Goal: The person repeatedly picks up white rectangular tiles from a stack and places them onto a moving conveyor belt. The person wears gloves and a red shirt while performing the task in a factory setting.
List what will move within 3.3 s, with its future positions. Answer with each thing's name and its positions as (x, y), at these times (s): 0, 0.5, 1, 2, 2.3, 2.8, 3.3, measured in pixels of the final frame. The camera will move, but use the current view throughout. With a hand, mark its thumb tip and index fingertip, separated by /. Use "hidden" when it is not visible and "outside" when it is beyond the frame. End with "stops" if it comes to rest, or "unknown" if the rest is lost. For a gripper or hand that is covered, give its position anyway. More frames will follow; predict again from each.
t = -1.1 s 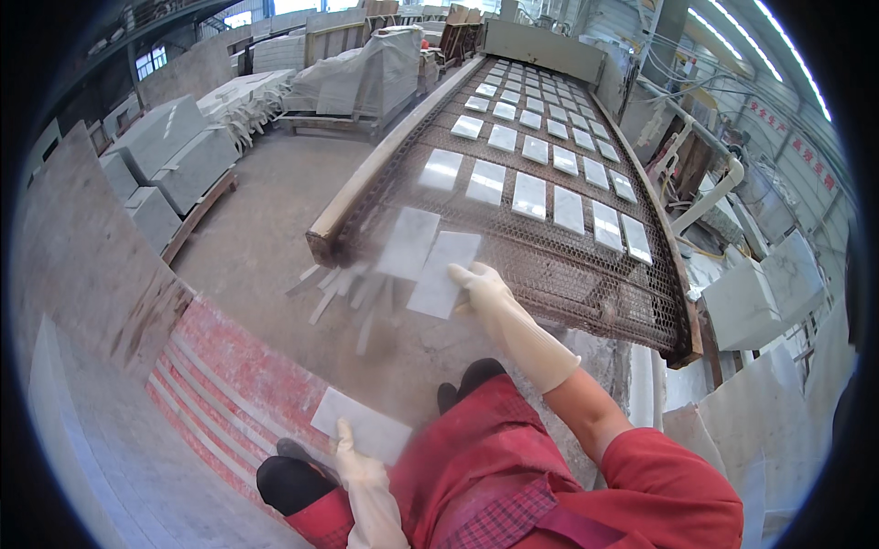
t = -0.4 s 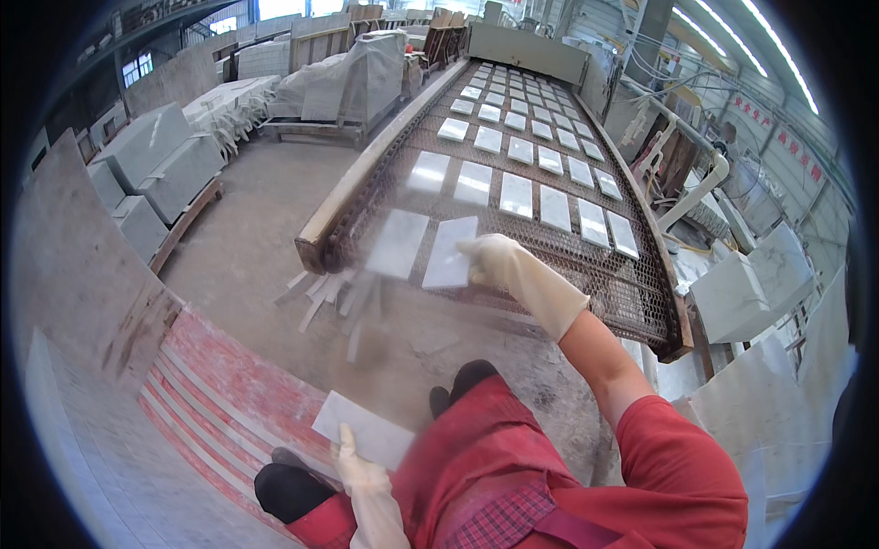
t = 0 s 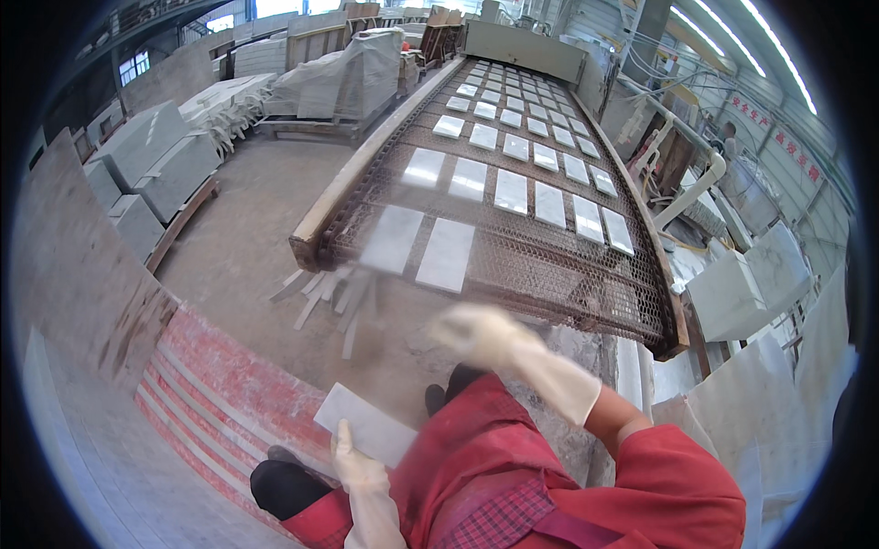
white rectangular tile: (365, 424) (441, 354) (499, 257) (500, 259) (505, 249) (519, 235) (382, 333)
left hand: (340, 421)/(347, 413) (356, 417)/(360, 404) (350, 418)/(358, 407) (359, 419)/(366, 408) (371, 412)/(376, 401) (277, 433)/(275, 406) (323, 537)/(328, 538)
right hand: (437, 336)/(438, 322) (444, 356)/(443, 350) (507, 251)/(503, 260) (496, 240)/(502, 226) (504, 227)/(508, 207) (517, 206)/(520, 193) (321, 382)/(296, 371)

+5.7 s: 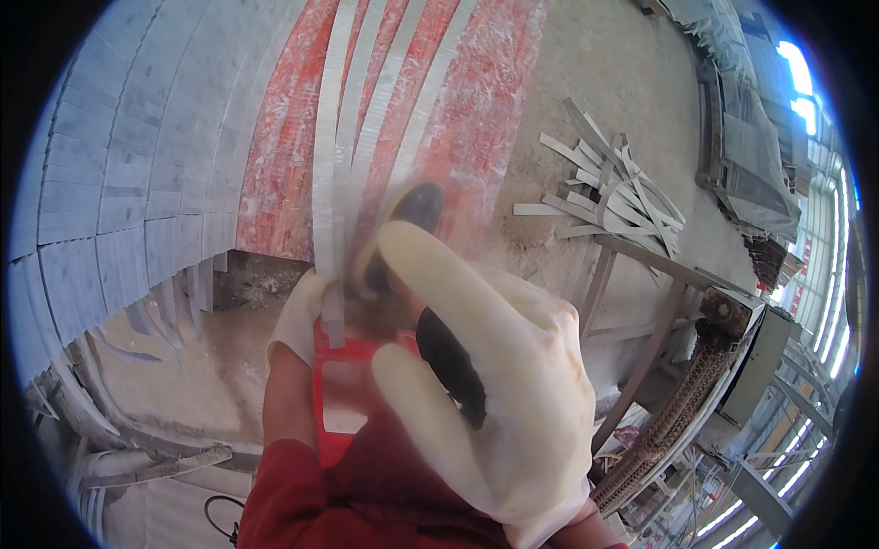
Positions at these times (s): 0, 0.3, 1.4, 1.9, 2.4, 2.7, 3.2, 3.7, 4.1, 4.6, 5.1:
bunch of long white spacer strips: (365, 148) (369, 149) (344, 110) (326, 165) (322, 238) (324, 242) hidden hidden hidden (840, 368) (720, 255)
left hand: (336, 274)/(337, 271) (344, 274)/(346, 271) (314, 292)/(326, 274) (320, 353)/(345, 312) (316, 402)/(331, 352) (347, 409)/(298, 371) (443, 439)/(450, 401) (581, 401)/(571, 361) (569, 353)/(572, 318) (559, 337)/(556, 302) (558, 343)/(557, 307)
right hand: (395, 353)/(401, 234) (391, 362)/(394, 238) (381, 298)/(405, 218) (392, 245)/(360, 222) (324, 332)/(304, 301) (287, 357)/(292, 316) unknown

